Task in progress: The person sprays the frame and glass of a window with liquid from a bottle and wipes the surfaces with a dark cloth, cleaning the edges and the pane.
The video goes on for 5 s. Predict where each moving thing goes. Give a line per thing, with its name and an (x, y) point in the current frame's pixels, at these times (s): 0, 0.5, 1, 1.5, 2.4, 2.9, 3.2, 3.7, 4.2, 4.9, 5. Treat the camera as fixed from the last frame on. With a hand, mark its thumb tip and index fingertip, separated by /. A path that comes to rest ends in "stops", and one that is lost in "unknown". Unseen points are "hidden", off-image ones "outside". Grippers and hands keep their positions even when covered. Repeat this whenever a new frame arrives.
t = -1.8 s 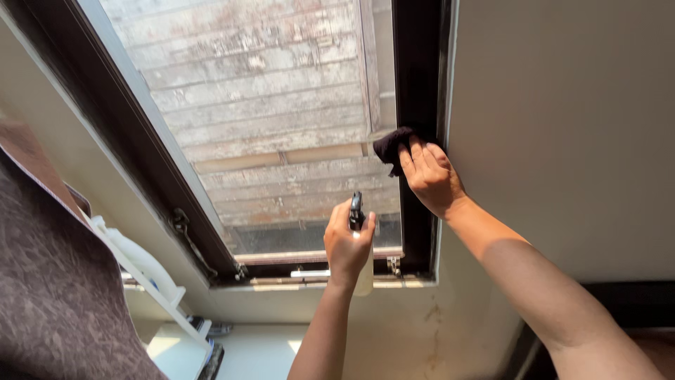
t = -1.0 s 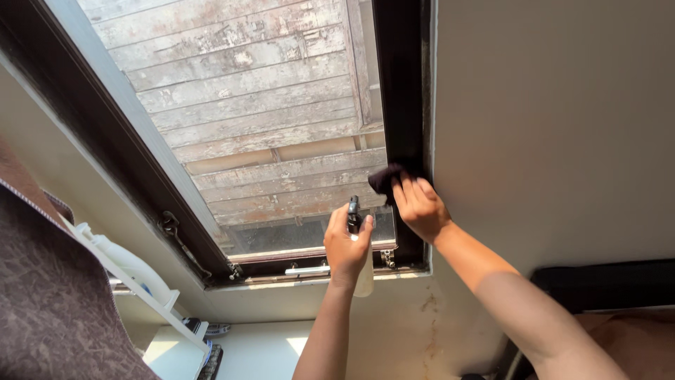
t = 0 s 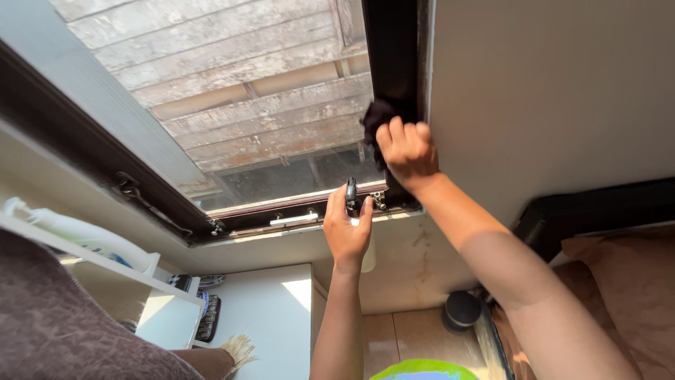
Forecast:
spray bottle with black nozzle: (365, 241) (363, 257) (361, 250) (355, 238) (353, 236) (360, 230) (363, 224) (357, 134) (374, 75) (297, 93) (296, 107)
dark cloth: (379, 127) (389, 193) (385, 162) (385, 158) (380, 152) (384, 126) (397, 124) (454, 1) outside outside outside
left hand: (369, 198)/(352, 182) (367, 219)/(353, 205) (366, 212)/(354, 200) (361, 200)/(345, 187) (357, 194)/(342, 180) (366, 187)/(351, 171) (371, 176)/(355, 158) (370, 56)/(352, 46) outside outside/(283, 4) (296, 13)/(282, 23)
right hand: (389, 132)/(387, 126) (397, 201)/(395, 201) (396, 168)/(393, 169) (394, 170)/(392, 162) (391, 165)/(389, 155) (401, 141)/(399, 143) (402, 147)/(403, 128) (457, 24)/outside outside outside outside

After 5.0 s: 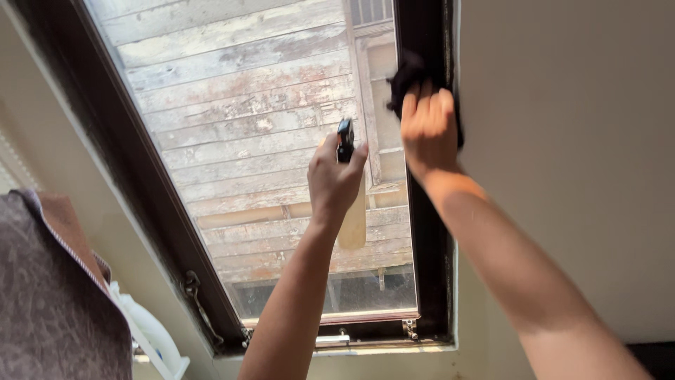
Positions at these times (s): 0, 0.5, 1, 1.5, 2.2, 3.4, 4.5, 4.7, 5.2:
spray bottle with black nozzle: (353, 205) (353, 228) (351, 235) (359, 237) (360, 236) (356, 246) (361, 259) (359, 258) (357, 263)
dark cloth: (412, 84) (407, 154) (411, 84) (400, 169) (404, 129) (396, 154) (407, 176) (402, 177) (395, 149)
left hand: (363, 145)/(351, 150) (368, 173)/(360, 172) (363, 177)/(354, 174) (371, 182)/(361, 173) (369, 186)/(358, 179) (365, 195)/(355, 182) (370, 207)/(362, 197) (368, 206)/(359, 196) (365, 212)/(355, 199)
right hand: (423, 101)/(420, 79) (420, 170)/(417, 147) (419, 107)/(418, 75) (413, 182)/(410, 160) (415, 145)/(414, 119) (404, 175)/(399, 163) (418, 193)/(418, 182) (418, 195)/(418, 189) (404, 166)/(397, 145)

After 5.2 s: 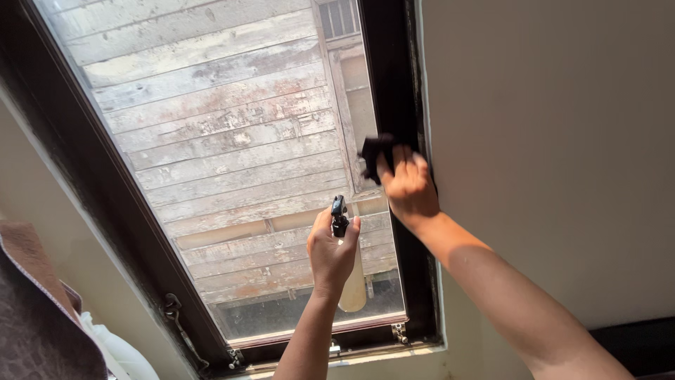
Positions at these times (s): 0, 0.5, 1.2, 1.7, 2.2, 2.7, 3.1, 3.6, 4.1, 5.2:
spray bottle with black nozzle: (351, 272) (350, 274) (352, 281) (351, 286) (360, 277) (362, 207) (366, 133) (333, 116) (324, 131) (320, 151)
dark cloth: (381, 155) (380, 171) (388, 248) (400, 159) (399, 192) (420, 79) (441, 32) (372, 11) (370, 70) (364, 58)
left hand: (356, 220)/(345, 208) (356, 219)/(347, 215) (361, 226)/(351, 222) (359, 232)/(346, 219) (369, 222)/(357, 211) (365, 147)/(358, 146) (380, 65)/(376, 75) (333, 52)/(332, 67) (323, 70)/(320, 87) (317, 92)/(315, 106)
right hand: (391, 171)/(382, 151) (403, 188)/(402, 184) (402, 256)/(403, 255) (412, 176)/(406, 157) (419, 203)/(411, 194) (423, 95)/(426, 66) (445, 50)/(453, 10) (382, 29)/outside (383, 89)/(373, 64) (372, 76)/(362, 55)

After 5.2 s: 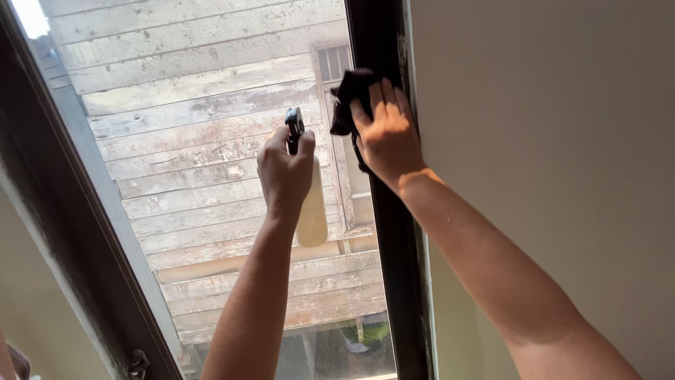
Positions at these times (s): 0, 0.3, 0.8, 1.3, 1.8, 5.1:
spray bottle with black nozzle: (309, 195) (324, 236) (333, 280) (338, 261) (335, 282) (307, 127)
dark cloth: (355, 102) (362, 160) (377, 238) (379, 128) (381, 243) (343, 48)
left hand: (307, 135)/(304, 148) (325, 177)/(317, 177) (333, 214)/(324, 209) (335, 198)/(334, 206) (338, 215)/(332, 213) (311, 66)/(286, 57)
right hand: (364, 120)/(353, 100) (375, 178)/(364, 156) (387, 248)/(381, 237) (393, 149)/(375, 127) (391, 255)/(381, 241) (350, 43)/(363, 25)

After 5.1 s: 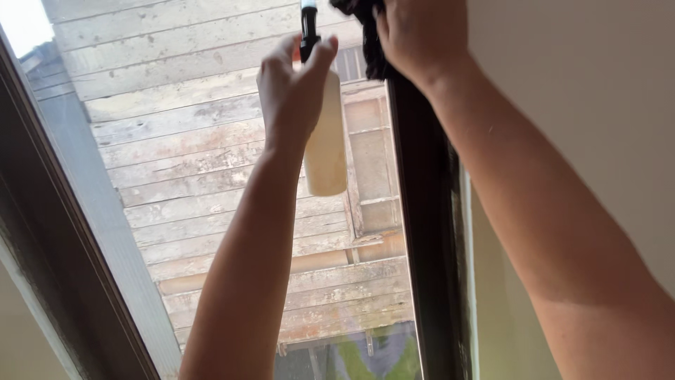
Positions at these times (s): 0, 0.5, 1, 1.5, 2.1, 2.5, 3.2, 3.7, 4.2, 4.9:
spray bottle with black nozzle: (324, 118) (345, 207) (353, 303) (362, 365) outside outside (286, 375) (259, 379) outside (209, 352)
dark cloth: (368, 23) (393, 91) (405, 188) (413, 249) (420, 313) (387, 293) (336, 286) (356, 207) (338, 278) (270, 209)
left hand: (332, 41)/(301, 34) (363, 138)/(329, 119) (371, 234)/(354, 217) (383, 302)/(365, 275) (366, 360)/(348, 333) (327, 351)/(311, 325) (296, 325)/(279, 302) (268, 334)/(252, 313) (269, 334)/(254, 312) (217, 304)/(205, 280)
right hand: (378, 16)/outside (401, 120)/(401, 72) (415, 217)/(411, 179) (428, 265)/(419, 242) (428, 338)/(424, 310) (374, 314)/(394, 284) (331, 311)/(341, 280) (328, 229)/(365, 202) (326, 297)/(337, 264) (258, 234)/(255, 196)

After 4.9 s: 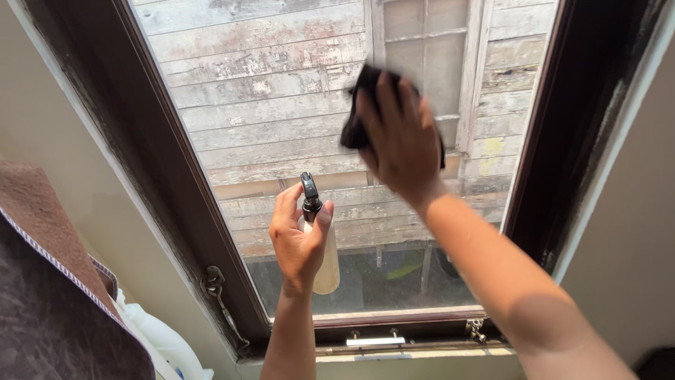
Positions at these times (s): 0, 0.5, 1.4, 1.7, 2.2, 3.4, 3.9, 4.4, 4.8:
spray bottle with black nozzle: (323, 247) (289, 263) (268, 291) (245, 280) (243, 287) (248, 317) (338, 322) (365, 311) (358, 325)
dark cloth: (380, 111) (436, 111) (377, 150) (310, 69) (301, 174) (255, 209) (394, 224) (473, 176) (385, 257)
left hand: (330, 203)/(310, 182) (296, 220)/(276, 202) (273, 244)/(256, 226) (245, 236)/(227, 218) (240, 239)/(223, 222) (240, 274)/(221, 260) (341, 282)/(322, 264) (372, 279)/(354, 257) (364, 295)/(347, 274)
right hand: (361, 139)/(367, 95) (407, 132)/(435, 89) (359, 170)/(369, 132) (294, 95)/(299, 39) (291, 195)/(278, 165) (248, 224)/(230, 201) (381, 246)/(378, 219) (436, 193)/(467, 167) (373, 271)/(369, 251)

